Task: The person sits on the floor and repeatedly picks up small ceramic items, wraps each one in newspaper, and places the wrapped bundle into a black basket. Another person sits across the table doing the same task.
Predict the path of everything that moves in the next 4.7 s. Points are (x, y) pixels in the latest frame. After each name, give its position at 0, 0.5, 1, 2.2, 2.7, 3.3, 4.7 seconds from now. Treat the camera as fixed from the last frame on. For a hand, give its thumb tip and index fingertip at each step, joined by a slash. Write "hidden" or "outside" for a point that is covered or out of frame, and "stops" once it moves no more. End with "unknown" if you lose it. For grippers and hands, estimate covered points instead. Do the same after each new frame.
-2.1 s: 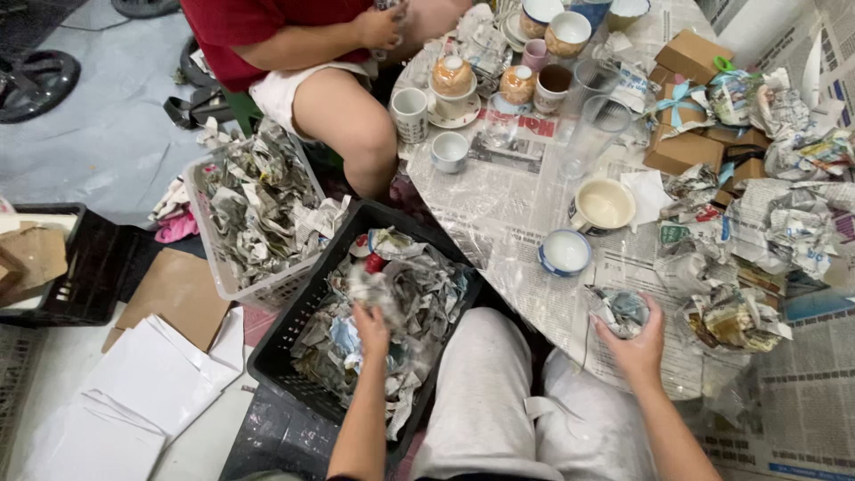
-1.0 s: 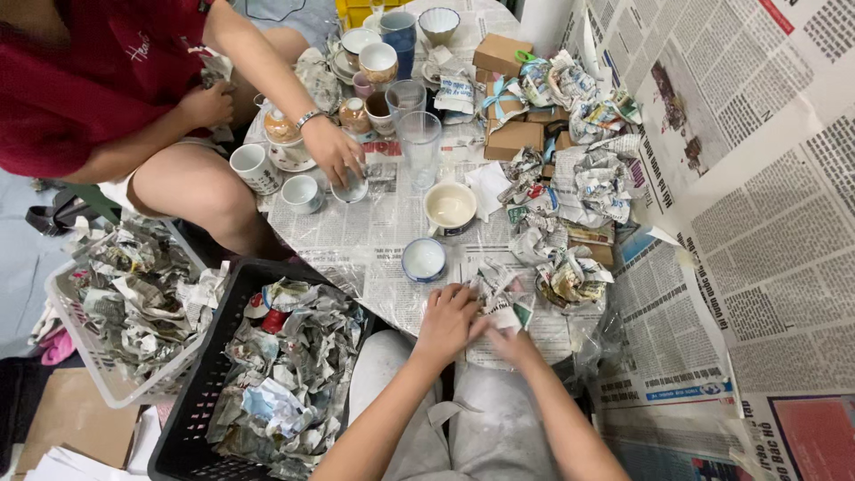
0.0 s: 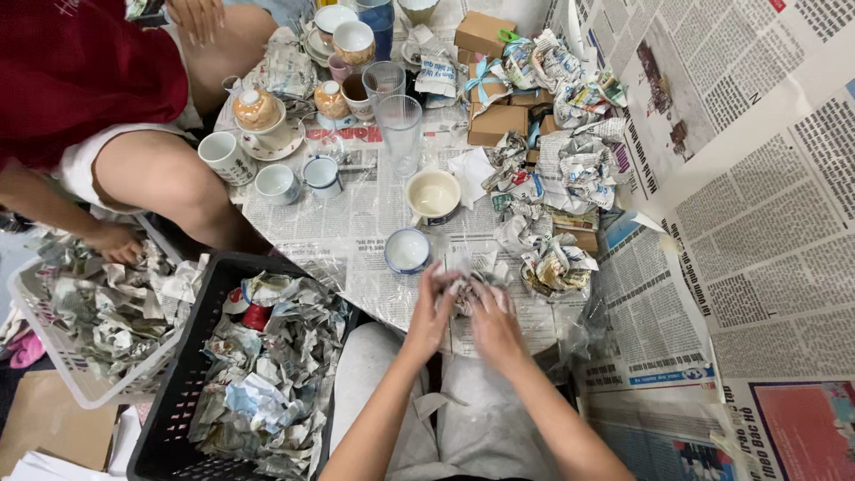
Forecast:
left hand: (453, 291)/(444, 263) (459, 298)/(466, 276) (472, 305)/(469, 286) (475, 333)/(457, 266) (464, 313)/(462, 263) (461, 320)/(457, 303) (550, 298)/(529, 259)
right hand: (473, 314)/(467, 295) (478, 306)/(477, 294) (500, 290)/(497, 277) (470, 316)/(469, 274) (471, 325)/(468, 267) (466, 323)/(461, 297) (594, 243)/(598, 226)

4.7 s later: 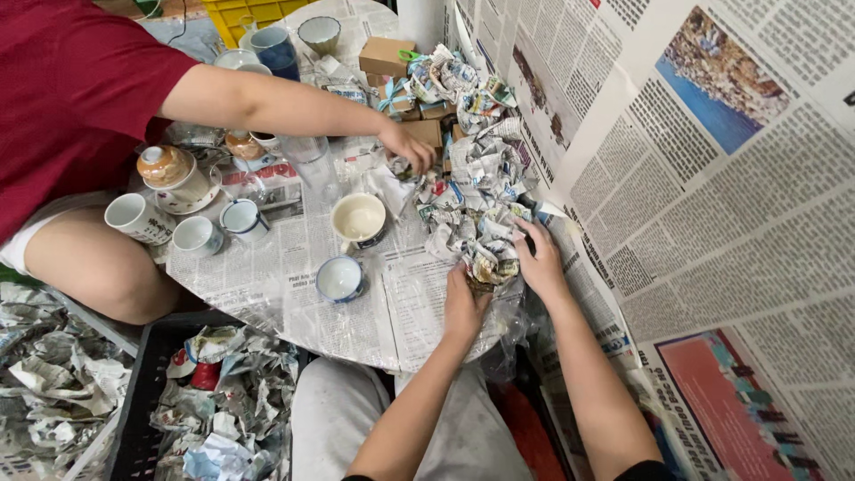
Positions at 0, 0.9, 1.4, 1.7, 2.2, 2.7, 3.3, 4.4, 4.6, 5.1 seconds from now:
blue-printed newspaper scrap: (218, 458) (218, 458) (219, 457) (220, 455) outside (214, 467) stops
crumpled newspaper wad: hidden hidden hidden hidden hidden (245, 440) (188, 472) (318, 279) (307, 275) (320, 271)
left hand: (489, 296)/(463, 262) (358, 396)/(356, 371) (254, 474)/(231, 468) outside/(222, 472) outside/(223, 469) (289, 417)/(269, 402) (219, 472)/(213, 474) (334, 288)/(324, 260) (332, 289)/(318, 257) (344, 287)/(334, 266)
right hand: (517, 237)/(519, 220) (382, 374)/(386, 338) (286, 462)/(275, 447) (288, 448)/(280, 429) (296, 446)/(295, 428) (292, 442)/(289, 429) (259, 470)/(270, 425) (340, 269)/(348, 245) (336, 276)/(332, 255) (354, 275)/(348, 239)

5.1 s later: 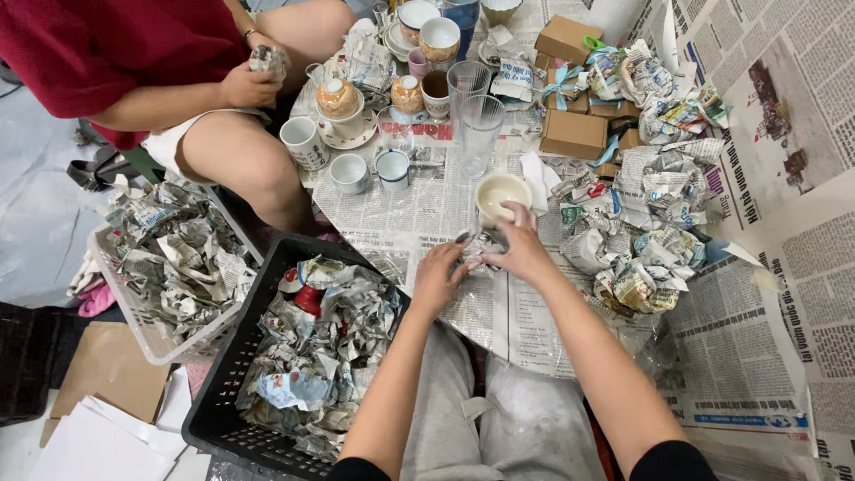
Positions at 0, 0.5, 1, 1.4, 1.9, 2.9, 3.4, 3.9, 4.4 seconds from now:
blue and white ceramic bowl: (476, 255) (473, 255) (476, 254) (502, 277) (520, 304) stops
blue-printed newspaper scrap: (291, 389) (291, 389) (291, 389) (291, 389) (291, 389) (291, 389) (291, 389) (311, 318) (314, 232)
crumpled newspaper wad: (477, 249) (475, 247) (478, 247) (506, 269) (521, 298) stops
crumpled newspaper sheet: hidden hidden hidden hidden hidden (355, 368) (325, 359) (333, 382) (350, 381)
left hand: (470, 267)/(464, 243) (479, 273)/(462, 235) (486, 267)/(467, 240) (494, 278)/(487, 261) (515, 319)/(504, 292) (375, 393)/(364, 375) (303, 381)/(299, 378) (318, 385)/(327, 381) (344, 402)/(327, 388)
right hand: (484, 258)/(488, 221) (479, 253)/(481, 235) (496, 265)/(495, 248) (509, 295)/(516, 268) (537, 305)/(540, 289) (530, 336)/(516, 331) (375, 371)/(370, 343) (344, 373)/(358, 348) (371, 369)/(380, 334)

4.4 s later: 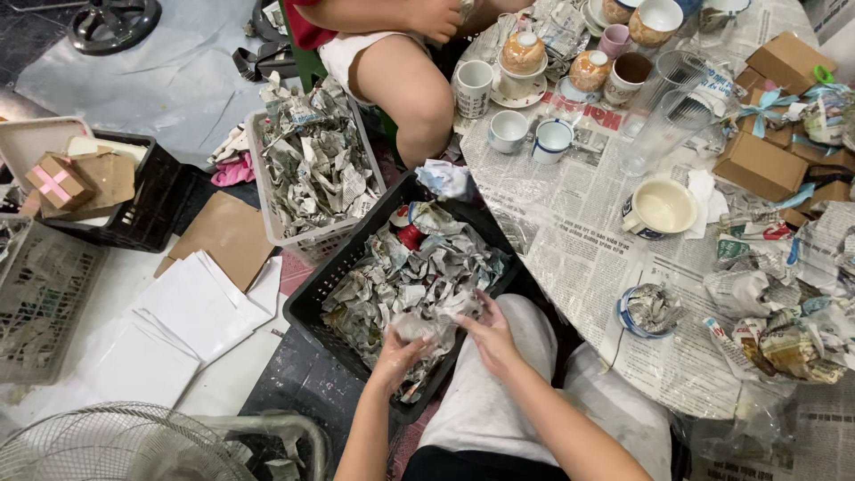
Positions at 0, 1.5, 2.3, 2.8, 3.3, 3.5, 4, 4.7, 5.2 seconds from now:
blue and white ceramic bowl: (647, 311) (647, 311) (653, 307) (655, 311) (647, 314) (649, 311) (646, 307) (725, 316) (813, 263)
crumpled newspaper sheet: (436, 321) (655, 319) (639, 319) (640, 321) (632, 320) (635, 312) (633, 304) (701, 309) (783, 261)
left hand: (425, 337)/(408, 319) (615, 272)/(605, 239) (635, 339)/(646, 276) (635, 344)/(642, 282) (639, 343)/(645, 288) (628, 318)/(645, 286) (629, 299)/(638, 285) (692, 300)/(713, 284) (782, 253)/(810, 236)
right hand: (462, 317)/(476, 290) (665, 318)/(690, 309) (673, 309)/(659, 305) (656, 300)/(649, 283) (651, 296)/(645, 295) (653, 296)/(650, 294) (648, 297)/(645, 278) (722, 309)/(705, 294) (792, 262)/(799, 254)

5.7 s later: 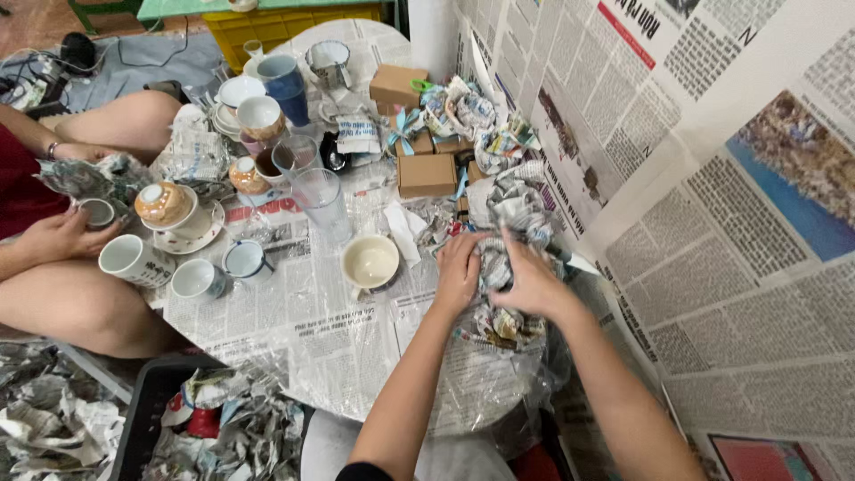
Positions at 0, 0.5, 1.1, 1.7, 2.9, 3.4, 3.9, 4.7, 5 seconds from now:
blue and white ceramic bowl: (493, 266) (470, 267) (504, 247) (496, 243) (493, 248) (498, 258) (489, 261) (497, 259) (497, 259)
crumpled newspaper sheet: (493, 265) (470, 264) (504, 245) (496, 242) (493, 245) (498, 257) (489, 260) (497, 259) (497, 259)
left hand: (476, 256)/(487, 237) (462, 263)/(461, 246) (490, 233)/(493, 217) (482, 234)/(483, 217) (487, 244)/(492, 232) (486, 243)/(481, 222) (457, 264)/(461, 243) (317, 388)/(321, 371) (274, 322)/(255, 300)
right hand: (487, 300)/(508, 221) (473, 301)/(486, 237) (494, 275)/(515, 217) (507, 262)/(521, 226) (500, 254)/(506, 244) (509, 265)/(505, 248) (517, 277)/(517, 248) (375, 358)/(367, 334) (357, 356)/(351, 334)

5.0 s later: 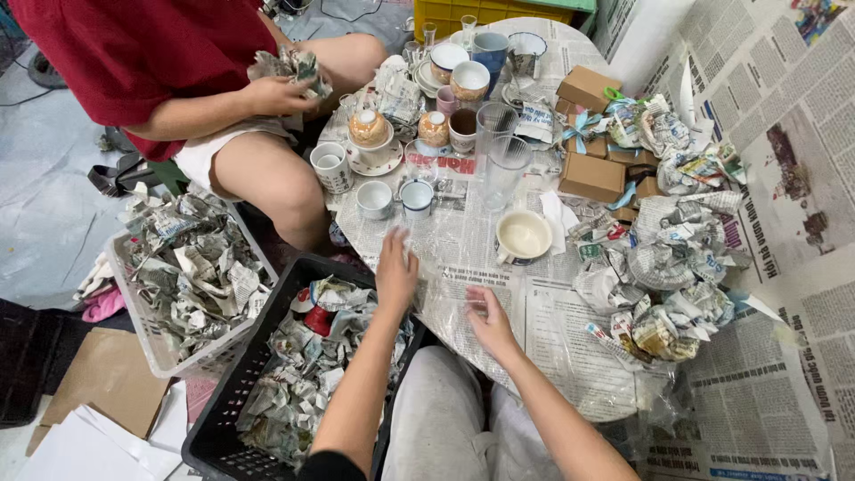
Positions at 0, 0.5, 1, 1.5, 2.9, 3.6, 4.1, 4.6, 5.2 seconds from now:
small white mug with blue rim: (417, 198) (426, 215) (509, 315) (529, 322) stops
pale torn newspaper piece: hidden hidden hidden hidden (353, 398) (408, 384) (479, 368) (551, 326) (528, 313)
left hand: (411, 256)/(403, 231) (430, 234)/(429, 231) (503, 338)/(509, 330) (459, 364)/(459, 341) (370, 422)/(367, 426) (386, 401)/(383, 380) (477, 372)/(484, 352) (527, 345)/(529, 320) (514, 330)/(507, 306)
right hand: (469, 313)/(469, 292) (490, 306)/(484, 299) (510, 356)/(530, 317) (539, 368)/(569, 349) (366, 410)/(363, 407) (394, 425)/(388, 391) (497, 395)/(494, 349) (550, 334)/(570, 326) (534, 327)/(532, 305)

